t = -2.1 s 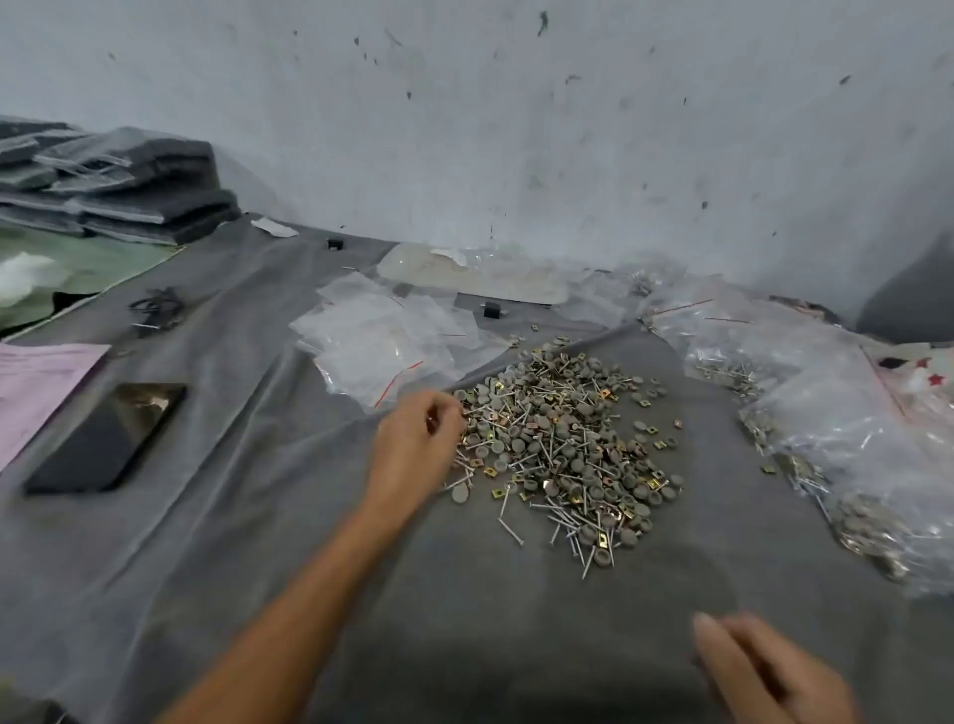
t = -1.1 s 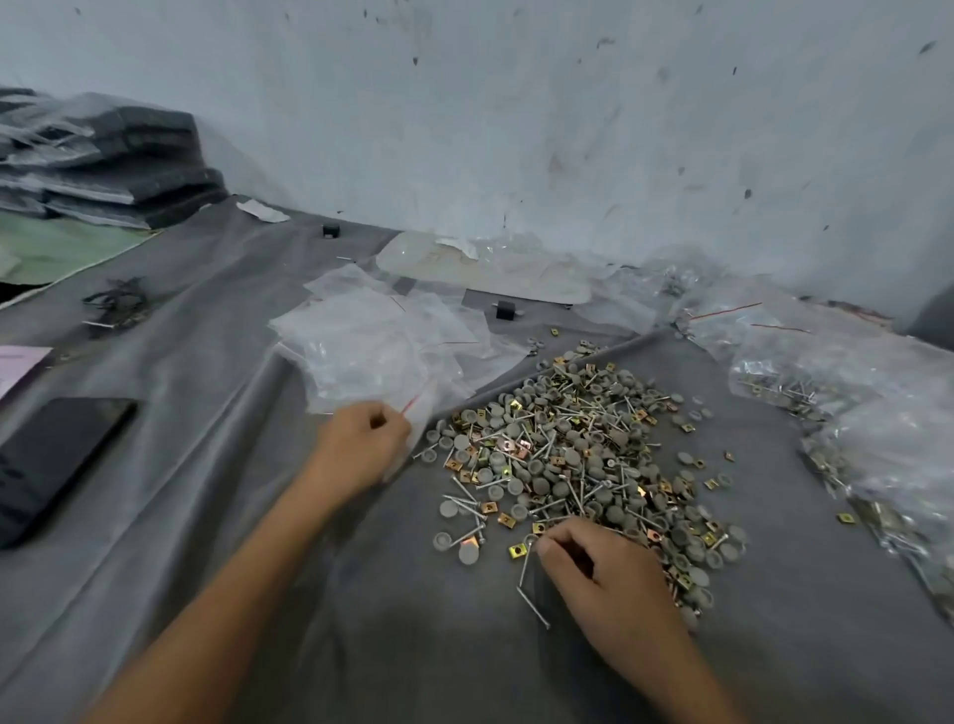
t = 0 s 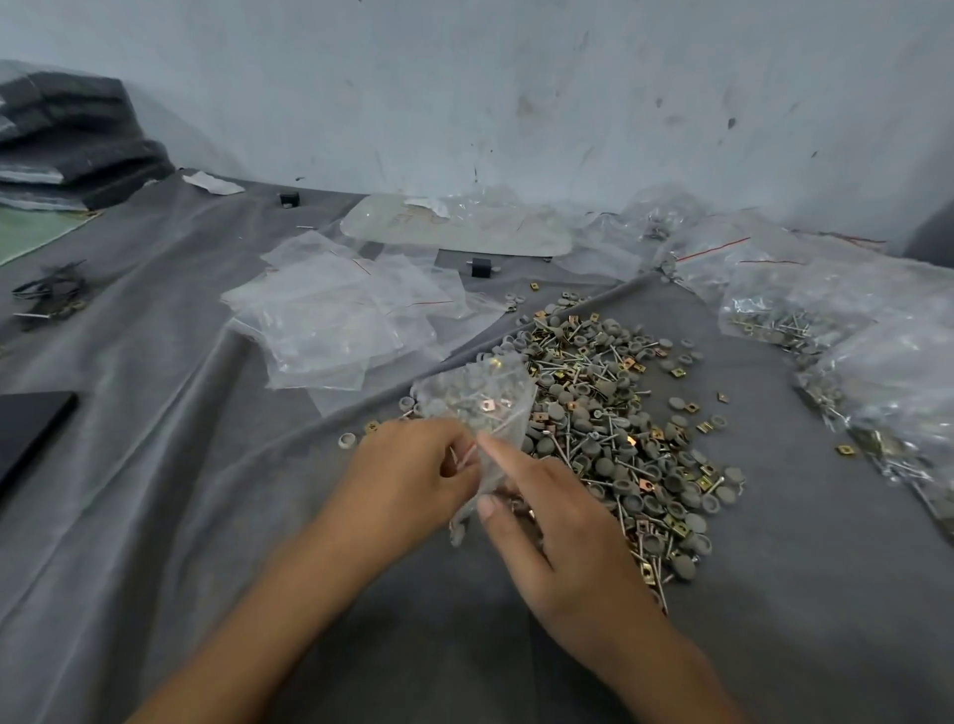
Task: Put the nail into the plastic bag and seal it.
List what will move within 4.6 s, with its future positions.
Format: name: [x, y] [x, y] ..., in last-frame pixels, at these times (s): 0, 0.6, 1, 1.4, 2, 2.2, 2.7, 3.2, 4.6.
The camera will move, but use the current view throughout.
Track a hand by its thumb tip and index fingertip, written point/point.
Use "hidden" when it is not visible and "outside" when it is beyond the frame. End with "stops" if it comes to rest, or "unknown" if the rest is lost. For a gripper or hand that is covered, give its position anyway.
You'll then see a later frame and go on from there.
clear zip bag with red strip: [477, 406] [477, 415] [427, 429] [415, 418] [355, 413] [356, 414] [366, 415] [370, 416] [379, 419]
left hand: [473, 461]/[462, 466] [517, 474]/[549, 440] [505, 474]/[532, 446] [389, 400]/[411, 376] [437, 414]/[455, 391] [447, 421]/[460, 398] [443, 430]/[464, 402] [445, 432]/[463, 403] [445, 433]/[470, 406]
right hand: [486, 503]/[478, 438] [516, 483]/[488, 491] [497, 498]/[471, 474] [555, 442]/[550, 415] [534, 445]/[545, 435] [554, 452]/[550, 441] [604, 437]/[589, 409] [584, 451]/[578, 450] [579, 450]/[581, 444]

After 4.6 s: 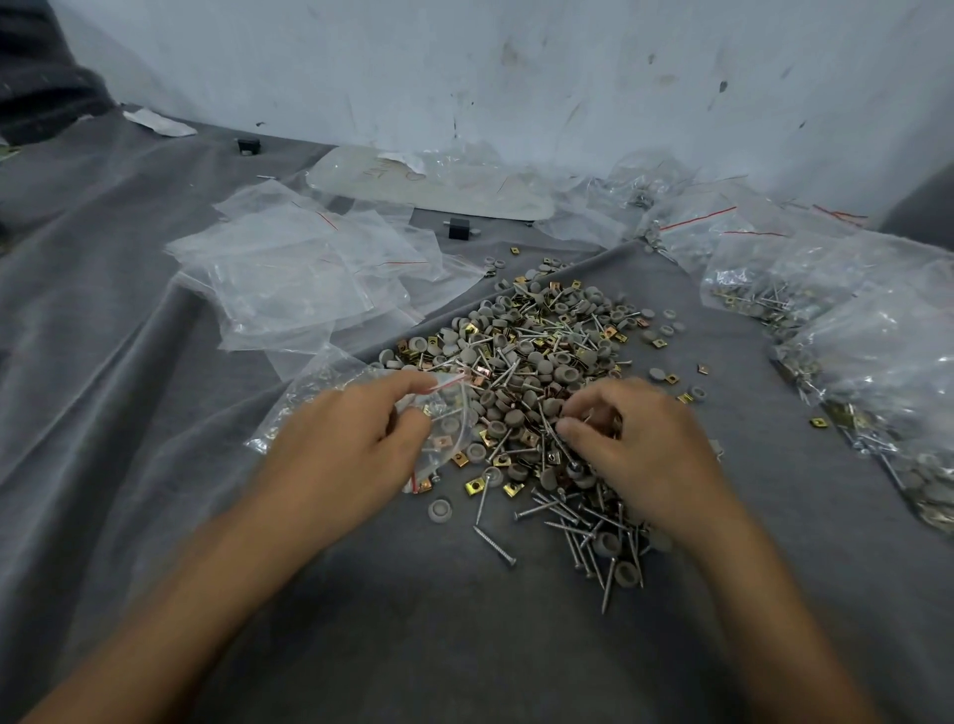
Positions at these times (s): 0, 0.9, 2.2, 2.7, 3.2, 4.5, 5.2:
silver nail: [481, 500] [481, 500] [481, 500] [481, 500] [481, 500] hidden [494, 449]
silver nail: hidden hidden hidden [538, 409] [480, 420] hidden hidden
right hand: [559, 419]/[561, 413] [584, 391]/[578, 413] [529, 433]/[522, 384] [558, 397]/[545, 384] [498, 411]/[496, 396] [479, 517]/[484, 494] [507, 434]/[512, 453]

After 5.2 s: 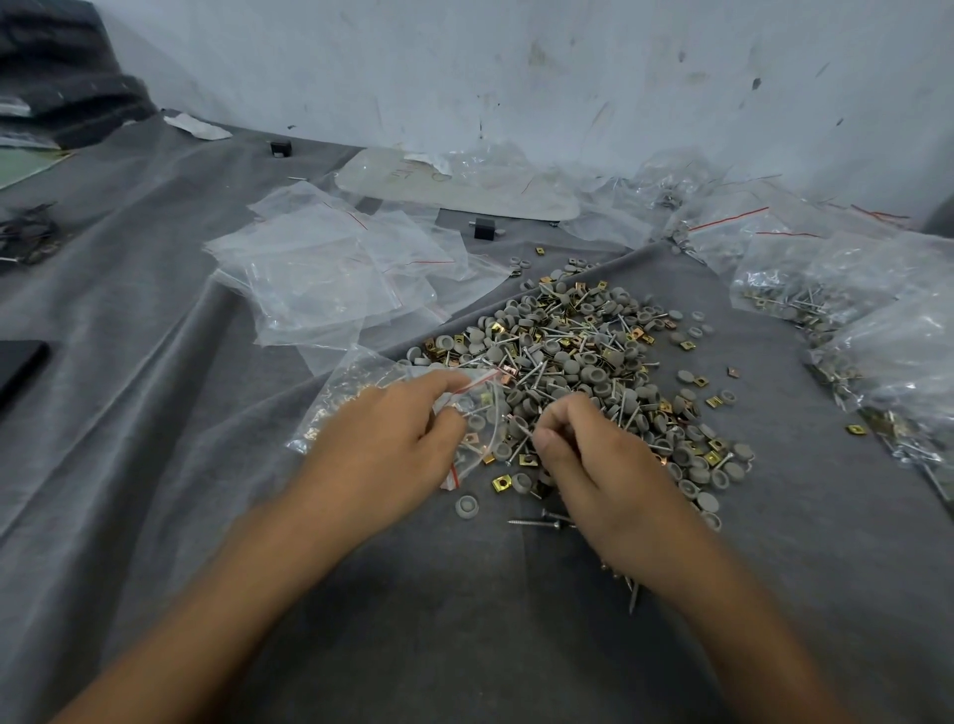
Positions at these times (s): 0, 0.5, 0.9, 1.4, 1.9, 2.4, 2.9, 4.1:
clear zip bag with red strip: [380, 381] [376, 380] [441, 389] [448, 390] [478, 419] [463, 401] stops
silver nail: [534, 522] [534, 522] [523, 519] [523, 471] [523, 419] hidden hidden hidden
left hand: [454, 393]/[480, 362] [456, 392]/[483, 361] [410, 346]/[453, 347] [421, 349]/[465, 335] [465, 397]/[495, 387] [434, 371]/[464, 358] stops
right hand: [536, 433]/[540, 451] [518, 404]/[489, 392] [500, 526]/[512, 514] [509, 497]/[522, 511] [544, 403]/[543, 409] [506, 479]/[508, 471] [503, 461]/[501, 465] [523, 453]/[521, 439]

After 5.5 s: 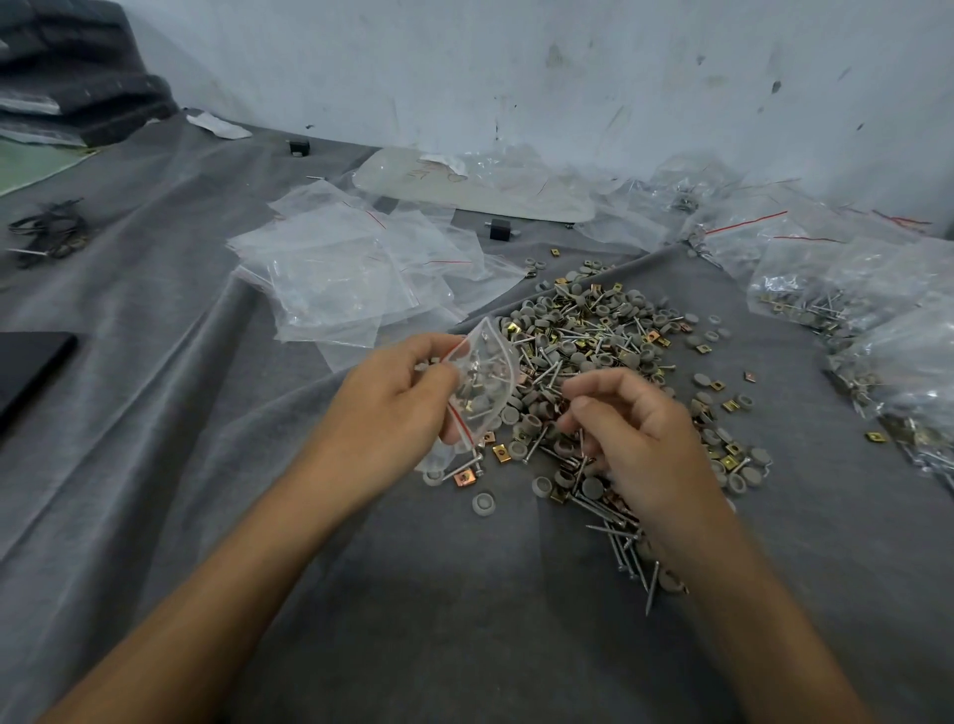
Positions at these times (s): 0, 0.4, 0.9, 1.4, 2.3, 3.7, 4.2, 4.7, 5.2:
clear zip bag with red strip: [474, 388] [475, 391] [494, 409] [488, 400] [486, 401] [455, 384] [474, 388] [473, 387] [483, 394]
left hand: [452, 365]/[490, 351] [450, 365]/[482, 352] [483, 386]/[505, 368] [465, 372]/[489, 353] [464, 373]/[488, 350] [432, 351]/[469, 339] [447, 360]/[488, 346] [443, 359]/[486, 344] [455, 370]/[494, 366]
right hand: [575, 399]/[559, 392] [502, 456]/[497, 438] [555, 396]/[571, 387] [545, 473]/[550, 472] [554, 489]/[567, 481] [486, 486]/[477, 483] [498, 496]/[492, 481] [508, 479]/[495, 475] [568, 409]/[560, 404]

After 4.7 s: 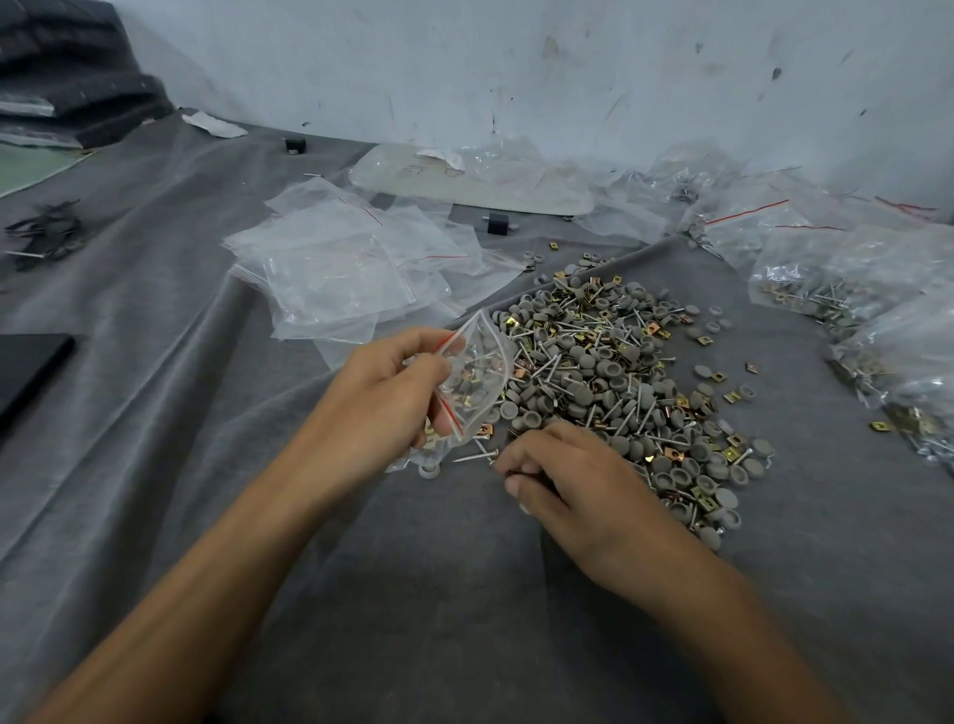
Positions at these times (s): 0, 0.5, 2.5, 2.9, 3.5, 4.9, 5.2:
clear zip bag with red strip: [470, 382] [480, 389] [327, 345] [489, 408] [499, 418] [495, 416] [495, 409]
round gray plastic cap: [540, 480] [540, 480] [529, 484] [543, 476] [554, 436] hidden hidden
left hand: [440, 354]/[482, 338] [452, 365]/[491, 361] [297, 306]/[306, 282] [477, 393]/[503, 391] [493, 404]/[522, 401] [485, 403]/[517, 397] [492, 395]/[520, 385]
right hand: [507, 474]/[494, 470] [567, 403]/[558, 398] [526, 477]/[526, 474] [534, 478]/[535, 461] [550, 442]/[559, 435] [534, 422]/[538, 416] [568, 404]/[555, 391]

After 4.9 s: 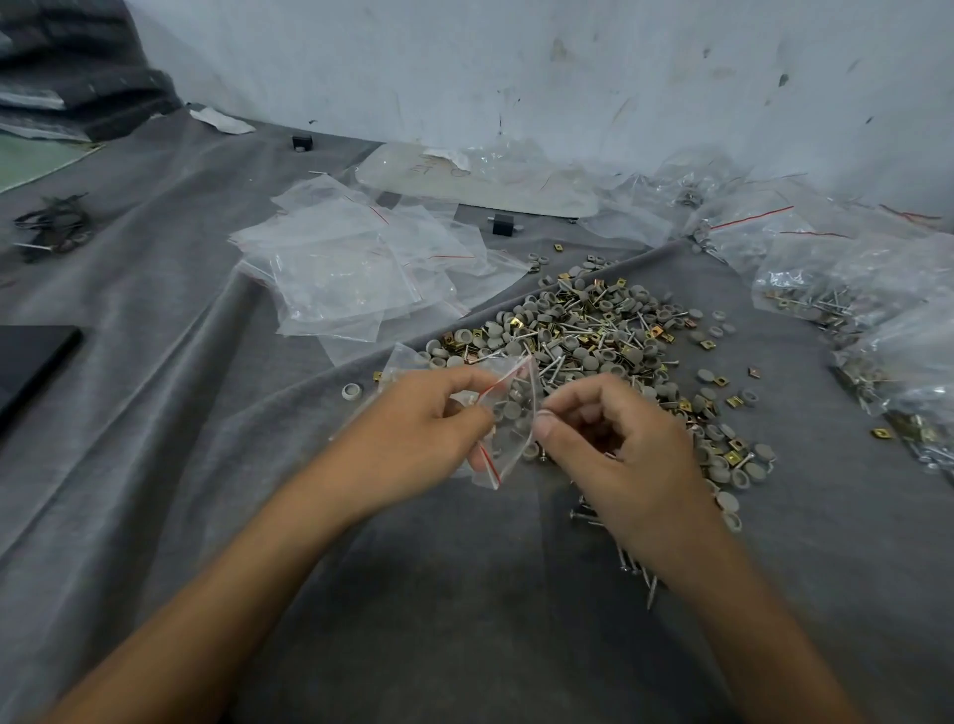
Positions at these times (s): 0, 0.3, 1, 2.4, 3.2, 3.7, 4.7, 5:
clear zip bag with red strip: [499, 415] [499, 408] [499, 408] [491, 400] [495, 404] [503, 425] [481, 380] [483, 383]
left hand: [490, 402]/[522, 397] [497, 394]/[525, 385] [484, 393]/[523, 377] [486, 389]/[507, 375] [482, 390]/[512, 380] [505, 418]/[527, 402] [462, 367]/[485, 350] [467, 369]/[489, 351]
right hand: [538, 422]/[542, 416] [571, 405]/[560, 391] [550, 429]/[545, 399] [572, 433]/[568, 423] [593, 409]/[579, 419] [543, 425]/[535, 428] [535, 450]/[532, 435] [527, 452]/[521, 433]

